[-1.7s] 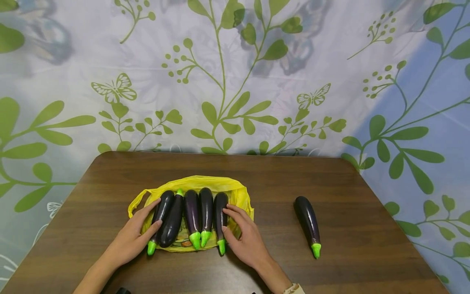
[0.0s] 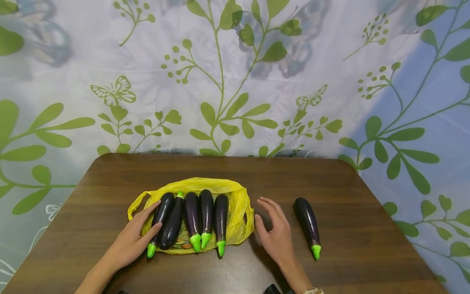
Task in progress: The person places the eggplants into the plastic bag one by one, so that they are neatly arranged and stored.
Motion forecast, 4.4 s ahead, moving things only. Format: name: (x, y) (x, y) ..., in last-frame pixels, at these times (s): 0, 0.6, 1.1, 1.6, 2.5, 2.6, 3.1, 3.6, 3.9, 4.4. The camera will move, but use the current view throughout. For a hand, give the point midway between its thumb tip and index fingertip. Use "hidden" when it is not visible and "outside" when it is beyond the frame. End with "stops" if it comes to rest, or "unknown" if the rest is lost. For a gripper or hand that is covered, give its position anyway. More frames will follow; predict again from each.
dark purple eggplant with green stem: (308, 226) (308, 226) (308, 226) (308, 226) (307, 225) (307, 224) (300, 221) (288, 219) (276, 218) (257, 218)
right hand: (261, 209) (280, 203) (292, 203) (300, 203) (306, 206) (306, 206) (301, 205) (290, 204) (278, 204) (258, 205)

